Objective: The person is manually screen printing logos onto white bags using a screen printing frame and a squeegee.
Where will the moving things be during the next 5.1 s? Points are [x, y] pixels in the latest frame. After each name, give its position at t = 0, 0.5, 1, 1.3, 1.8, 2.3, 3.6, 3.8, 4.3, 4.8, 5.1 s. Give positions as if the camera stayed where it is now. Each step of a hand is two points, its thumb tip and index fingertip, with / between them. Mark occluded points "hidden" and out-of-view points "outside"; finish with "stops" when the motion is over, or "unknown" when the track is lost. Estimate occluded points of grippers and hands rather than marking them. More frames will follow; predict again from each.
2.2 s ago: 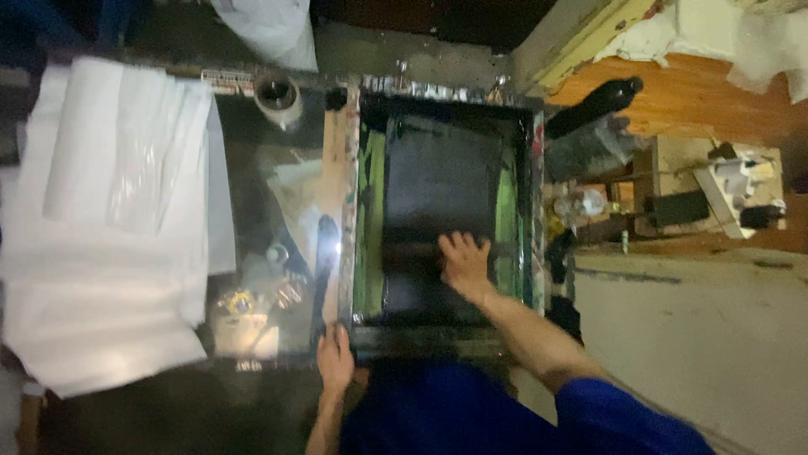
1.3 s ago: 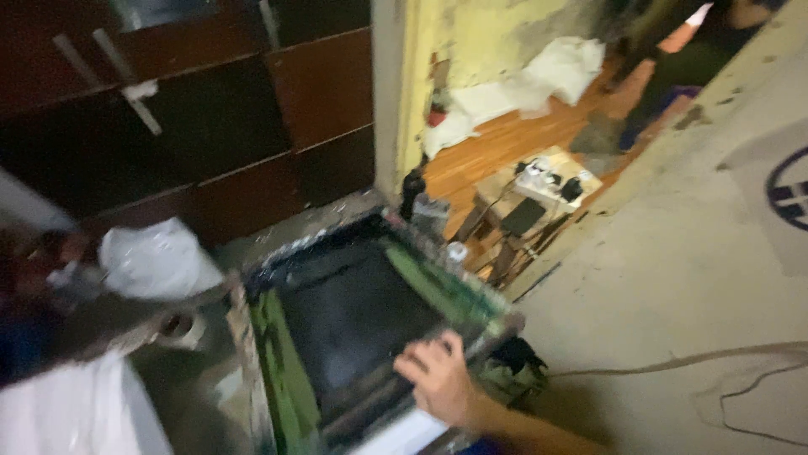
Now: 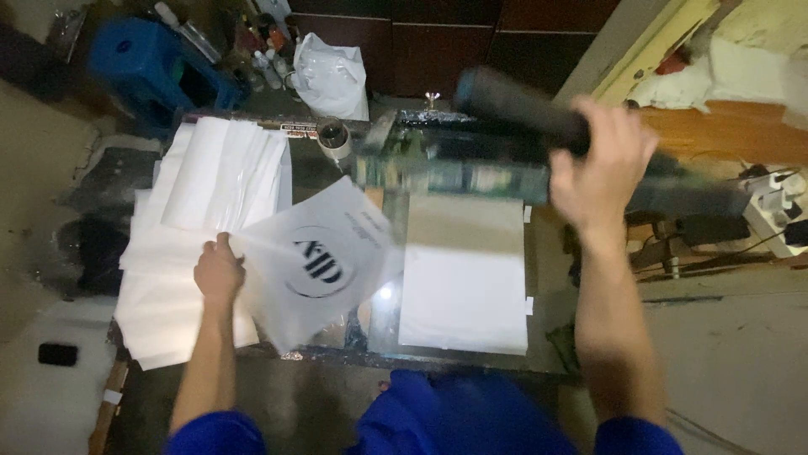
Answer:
screen printing frame: [518, 171] [467, 232] [467, 231] [462, 232] [463, 223] [461, 228] [531, 81] [535, 94] [490, 198] [465, 228] [462, 225]
black squeegee: [543, 120] [479, 233] [474, 173] [470, 285] [470, 244] [466, 252] [582, 1] [583, 8] [522, 214] [470, 182] [468, 191]
white plastic bag with logo: [316, 263] [293, 260] [293, 260] [293, 260] [293, 260] [293, 260] [293, 260] hidden hidden hidden hidden
white plastic bag with logo: [465, 276] hidden hidden hidden hidden hidden [470, 245] [442, 247] [271, 241] stops
left hand: [250, 263]/[231, 239] [398, 333]/[386, 323] [400, 334]/[384, 321] [395, 334]/[376, 323] [394, 333]/[368, 316] [393, 334]/[377, 319] [426, 299]/[421, 300] [366, 290]/[369, 285] [340, 295]/[323, 272] [399, 338]/[381, 319] [401, 333]/[374, 313]
right hand: [557, 155]/[569, 111] [484, 241]/[481, 222] [469, 185]/[470, 157] [467, 292]/[467, 266] [469, 251]/[465, 231] [466, 264]/[464, 240] [570, 26]/outside [569, 46]/outside [540, 238]/[546, 210] [469, 190]/[469, 172] [465, 208]/[464, 184]

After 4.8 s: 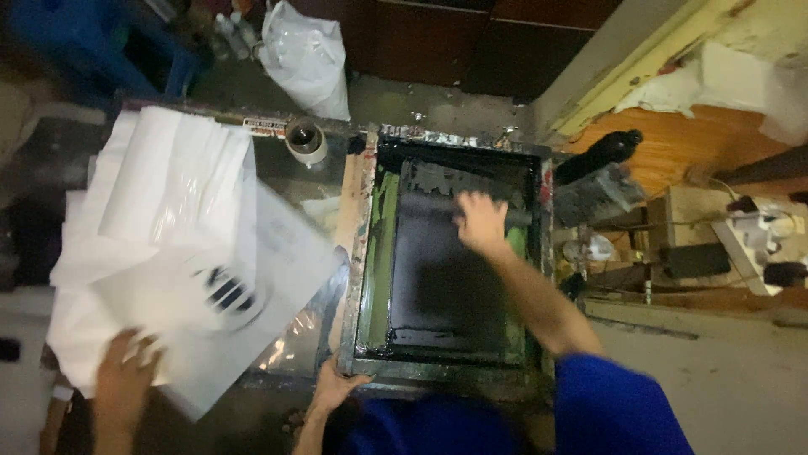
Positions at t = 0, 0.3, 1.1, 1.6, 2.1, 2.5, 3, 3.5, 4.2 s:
screen printing frame: [452, 259] [449, 257] [440, 257] [435, 251] [456, 269] [523, 189] [538, 86] [531, 175] [502, 288]
black squeegee: [461, 212] [458, 220] [462, 236] [457, 258] [510, 312] [601, 124] outside [594, 85] [521, 247]
white plastic bag with logo: [443, 335] [443, 335] [443, 335] [443, 335] [443, 335] [438, 293] [446, 294] [441, 290] [232, 265]
left hand: [377, 378]/[358, 352] [379, 376]/[351, 347] [369, 374]/[345, 350] [335, 347]/[335, 342] [306, 315]/[336, 290] [378, 339]/[378, 339] [404, 332]/[396, 332] [426, 315]/[414, 294] [238, 313]/[228, 297]
right hand: [459, 221]/[459, 201] [453, 239]/[454, 212] [454, 252]/[454, 223] [454, 277]/[451, 247] [520, 342]/[533, 309] [604, 171]/[627, 102] [641, 15]/outside [602, 138]/[624, 64] [542, 285]/[553, 253]

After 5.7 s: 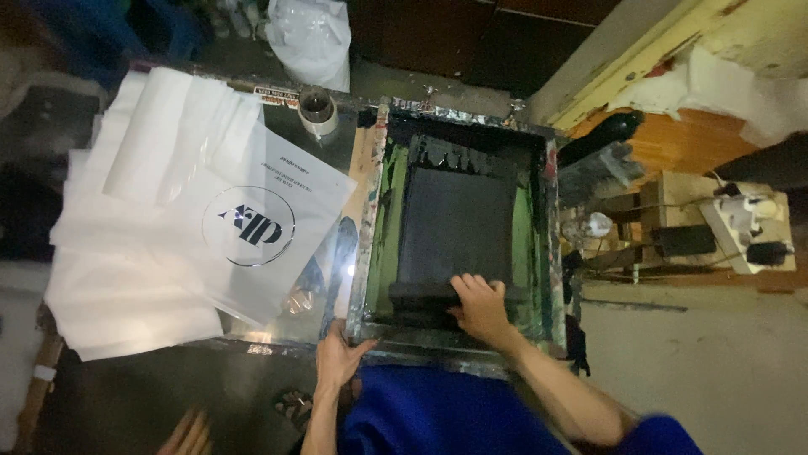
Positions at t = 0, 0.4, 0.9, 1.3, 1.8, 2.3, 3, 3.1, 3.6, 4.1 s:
screen printing frame: [457, 234] [522, 208] [540, 182] [556, 159] [576, 131] [553, 172] [526, 222] [513, 233] [452, 234] [450, 229]
black squeegee: [452, 298] [569, 223] [595, 162] [618, 107] [647, 39] [608, 125] [564, 223] [530, 267] [449, 306] [462, 154]
white plastic bag with logo: [452, 300] [452, 300] [457, 252] [465, 250] [488, 268] [351, 227] [320, 398] [320, 398] [320, 398] hidden
left hand: [376, 341]/[347, 326] [418, 294]/[400, 276] [405, 304]/[395, 300] [420, 308]/[415, 297] [409, 300]/[403, 297] [247, 269]/[226, 264] [390, 308]/[379, 303] [390, 312]/[373, 300] [378, 338]/[345, 320] [377, 333]/[356, 320]
right hand: [455, 310]/[454, 288] [571, 246]/[586, 202] unknown

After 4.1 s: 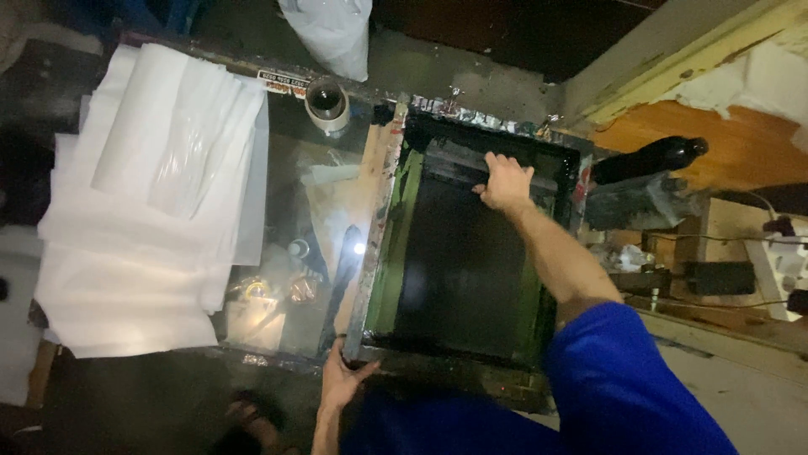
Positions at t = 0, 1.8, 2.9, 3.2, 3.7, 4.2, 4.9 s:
screen printing frame: [465, 253] hidden [468, 257] [477, 252] [485, 266] [605, 295] [556, 183]
black squeegee: [486, 174] hidden [498, 186] [494, 130] [523, 142] [523, 142] hidden
white plastic bag with logo: hidden [293, 224] [273, 210] stops
small dark rag: hidden hidden hidden hidden [496, 300] [768, 303] [764, 194]
left hand: [378, 362]/[357, 342] [184, 251]/[194, 224] [371, 362]/[351, 333] [376, 364]/[349, 332] [383, 380]/[348, 337] [402, 360]/[395, 330] [366, 336]/[346, 318]

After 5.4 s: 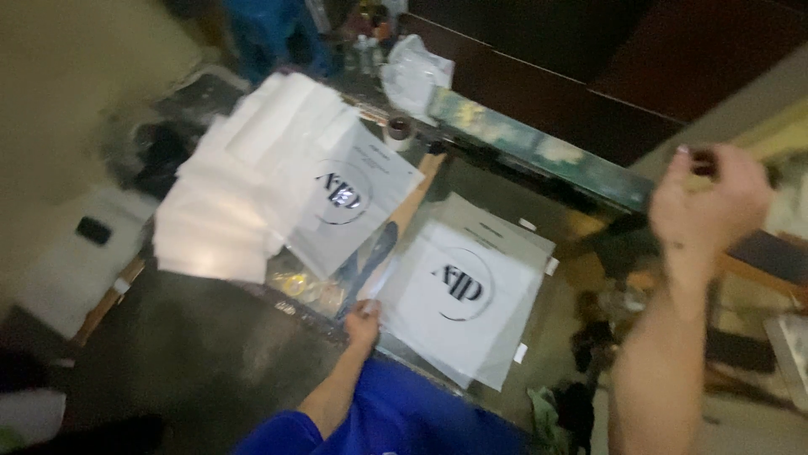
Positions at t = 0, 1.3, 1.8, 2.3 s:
screen printing frame: [574, 164] [568, 155] [570, 152] [569, 148]
white plastic bag with logo: [461, 286] [442, 281] [439, 281] [387, 257]
small dark rag: [702, 164] [690, 153] stops
left hand: [379, 299]/[372, 302] [363, 298]/[355, 304] [372, 308]/[362, 311] [310, 259]/[300, 263]
right hand: [682, 152]/[690, 155] [671, 138]/[674, 145] stops

